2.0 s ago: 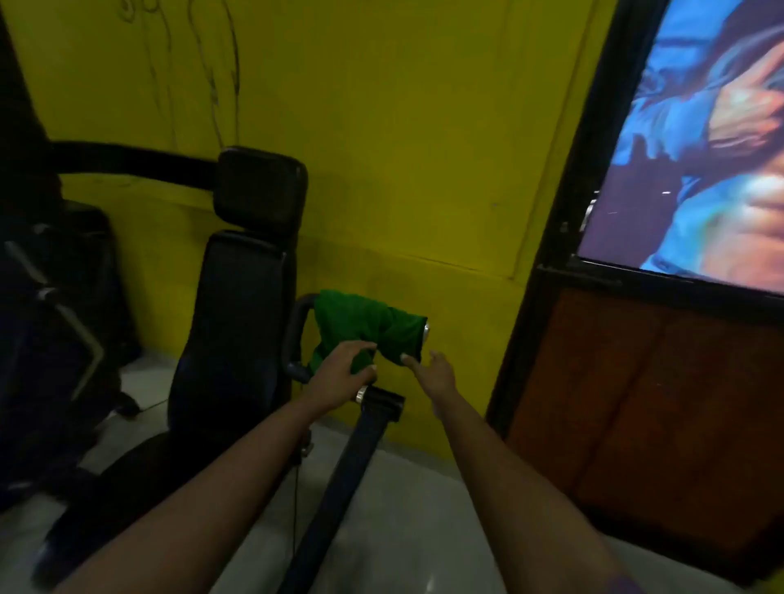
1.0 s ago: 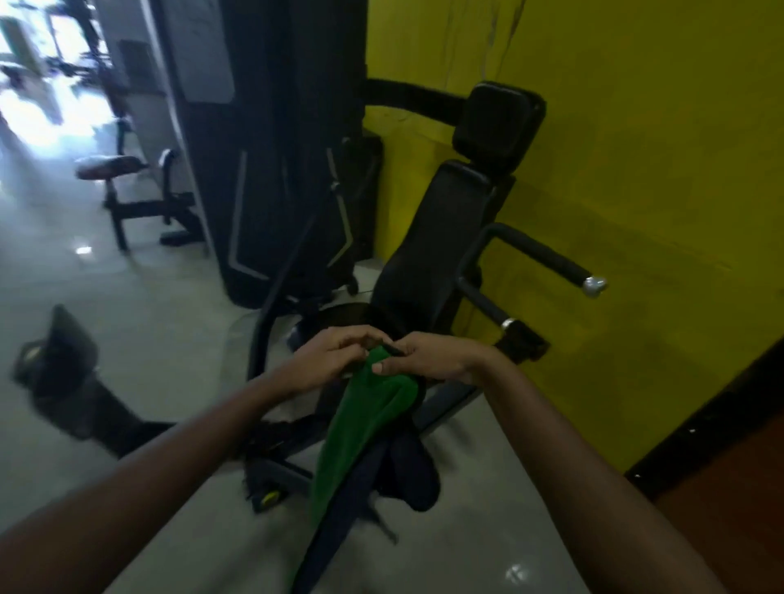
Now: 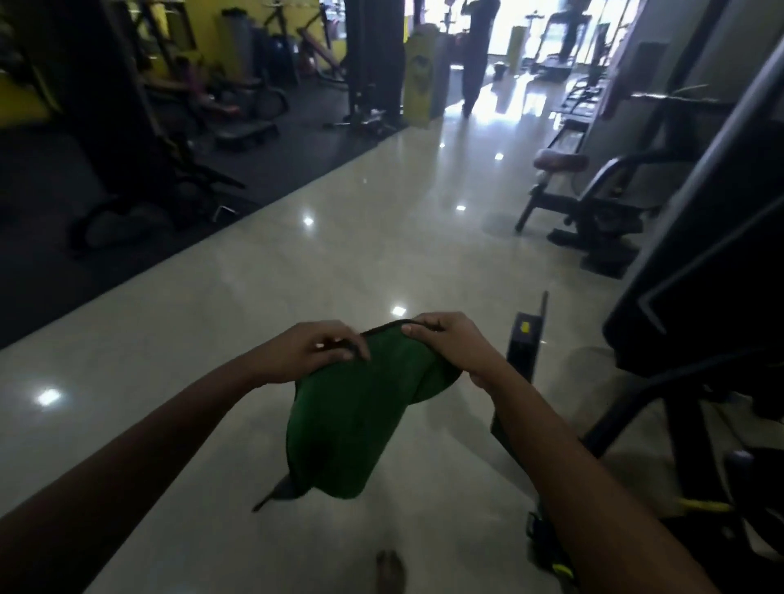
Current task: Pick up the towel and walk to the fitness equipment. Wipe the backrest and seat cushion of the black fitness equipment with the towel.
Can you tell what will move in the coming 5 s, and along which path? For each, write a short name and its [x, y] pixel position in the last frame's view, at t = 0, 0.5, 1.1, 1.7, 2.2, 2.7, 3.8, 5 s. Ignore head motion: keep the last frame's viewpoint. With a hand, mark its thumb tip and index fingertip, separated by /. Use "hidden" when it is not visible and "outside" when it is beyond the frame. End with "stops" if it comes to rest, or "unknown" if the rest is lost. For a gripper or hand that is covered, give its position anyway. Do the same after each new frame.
green and dark grey towel: [355, 404] [346, 272] [369, 197] [480, 185] [533, 198] [623, 210] outside outside
left hand: [356, 354]/[371, 353] [330, 226]/[333, 232] [381, 179]/[397, 166] [476, 177]/[476, 186] [536, 187]/[547, 189] [658, 193]/[653, 198] outside outside
right hand: [403, 328]/[399, 333] [339, 233]/[334, 227] [388, 181]/[390, 178] [488, 180]/[484, 191] [553, 190]/[551, 201] [659, 211]/[663, 222] outside outside

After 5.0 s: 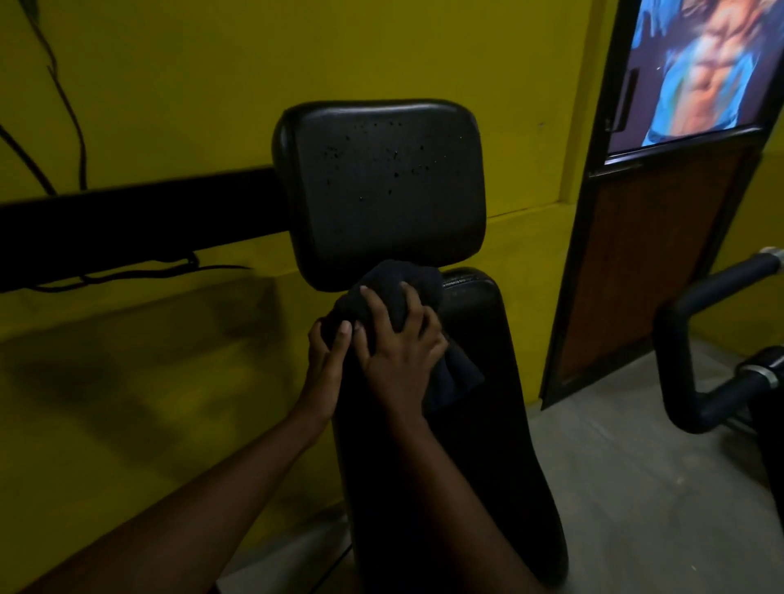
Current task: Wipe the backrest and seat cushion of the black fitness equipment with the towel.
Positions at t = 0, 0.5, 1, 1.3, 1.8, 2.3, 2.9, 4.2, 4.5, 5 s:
green and dark grey towel: [404, 321] [435, 383] [465, 441] [452, 355] [484, 405] [489, 532] [529, 515] [535, 541] [522, 585] [505, 482]

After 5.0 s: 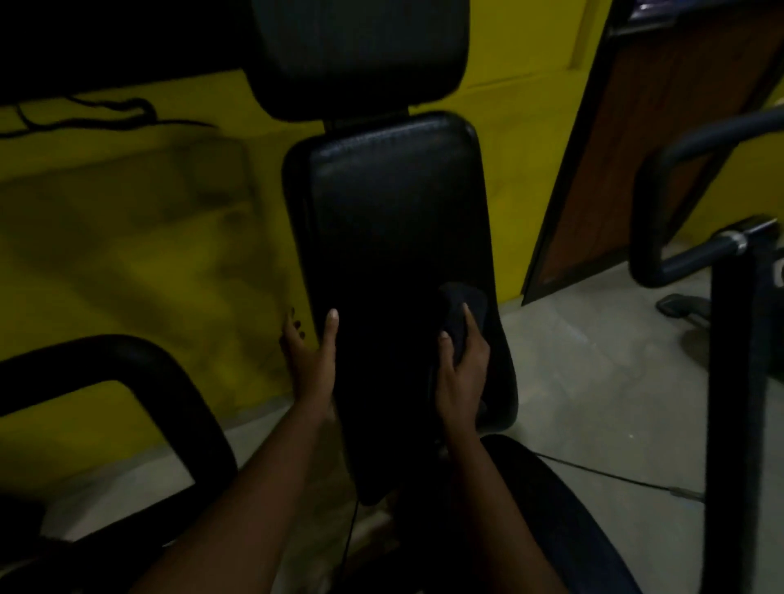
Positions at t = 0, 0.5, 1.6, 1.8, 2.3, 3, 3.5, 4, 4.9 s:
green and dark grey towel: [463, 325] [348, 158] [438, 136] [471, 148] [496, 232] [501, 310] [513, 393] [514, 407] [396, 322]
left hand: [330, 313]/[293, 312] [272, 165]/[278, 170] [344, 178]/[298, 155] [421, 197]/[412, 141] [433, 227]/[444, 172] [452, 309]/[469, 270] [465, 356]/[483, 322] [470, 383]/[488, 353] [412, 303]/[388, 305]
right hand: [445, 334]/[466, 306] [330, 176]/[330, 130] [401, 138]/[416, 104] [463, 118]/[477, 110] [493, 201]/[484, 198] [501, 283]/[492, 280] [520, 374]/[511, 373] [516, 382]/[507, 385] [408, 302]/[396, 284]

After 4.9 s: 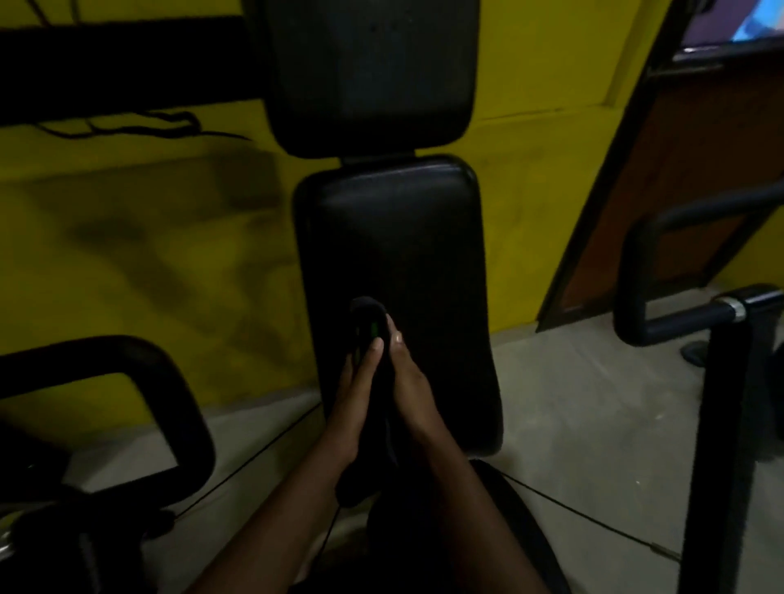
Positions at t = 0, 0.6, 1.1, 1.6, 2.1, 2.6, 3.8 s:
green and dark grey towel: [371, 349] [266, 244] [286, 279] [298, 323] [301, 360] [319, 450] [338, 456]
left hand: [384, 336]/[371, 330] [274, 213]/[247, 203] [292, 238]/[282, 236] [295, 301]/[285, 299] [306, 330]/[289, 330] [312, 433]/[305, 429] [317, 430]/[332, 425]
right hand: [381, 333]/[378, 313] [333, 233]/[345, 189] [337, 236]/[347, 189] [341, 303]/[349, 266] [351, 353]/[361, 321] [357, 416]/[362, 389] [330, 460]/[357, 429]

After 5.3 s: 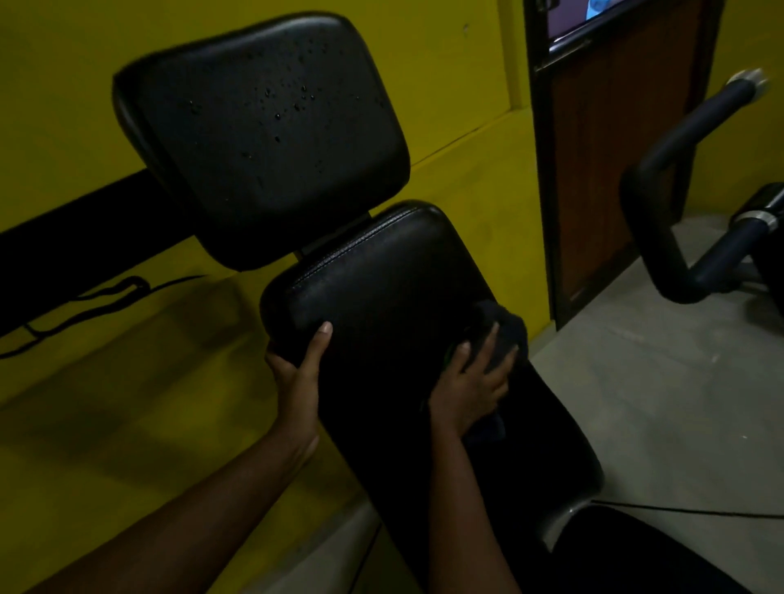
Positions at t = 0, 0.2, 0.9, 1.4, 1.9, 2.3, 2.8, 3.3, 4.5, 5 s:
green and dark grey towel: [490, 355] [480, 366] [520, 489] [552, 460] [486, 501] [519, 544] [504, 501] [357, 285] [241, 134] [216, 86]
left hand: [327, 328]/[293, 325] [342, 347]/[298, 340] [428, 475]/[363, 453] [438, 498]/[366, 455] [440, 500]/[367, 466] [450, 542]/[395, 513] [380, 554]/[352, 520] [182, 321]/[176, 307] [112, 142]/[159, 144] [53, 124]/[152, 137]
right hand: [462, 339]/[490, 324] [457, 343]/[481, 334] [488, 455]/[509, 437] [534, 450]/[554, 438] [468, 502]/[492, 478] [510, 539]/[531, 530] [492, 523]/[501, 471] [352, 301]/[368, 239] [180, 143]/[175, 69] [162, 108]/[155, 38]

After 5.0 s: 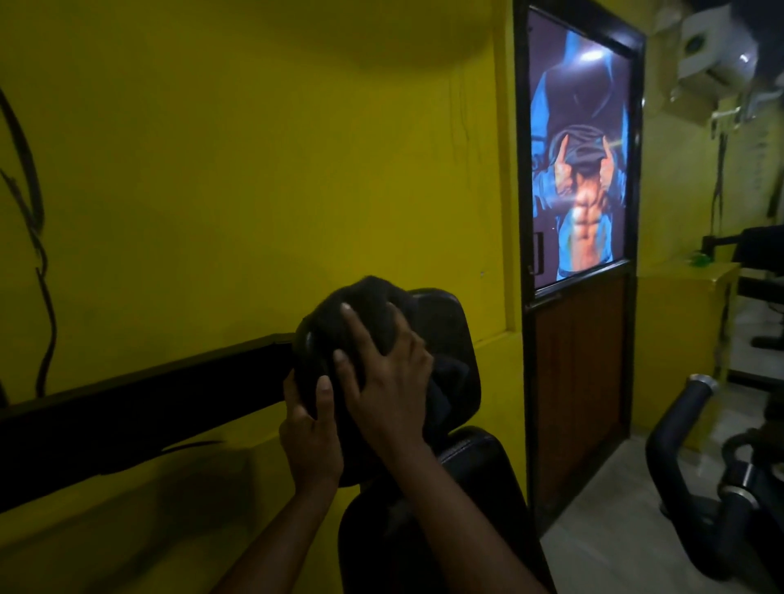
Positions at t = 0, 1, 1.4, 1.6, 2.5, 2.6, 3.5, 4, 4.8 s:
green and dark grey towel: [386, 343] [476, 351] [475, 395] [447, 422] [345, 465] [340, 399] [455, 593] outside outside
left hand: [317, 387]/[304, 354] [328, 384]/[307, 353] [328, 387]/[299, 355] [334, 383]/[301, 357] [282, 399]/[306, 393] [261, 404]/[282, 394] [351, 591]/[342, 560] outside outside
right hand: [340, 349]/[352, 304] [461, 327]/[479, 312] [459, 391]/[494, 379] [420, 416]/[463, 394] [325, 478]/[332, 423] [315, 420]/[317, 365] outside/[444, 547] outside outside

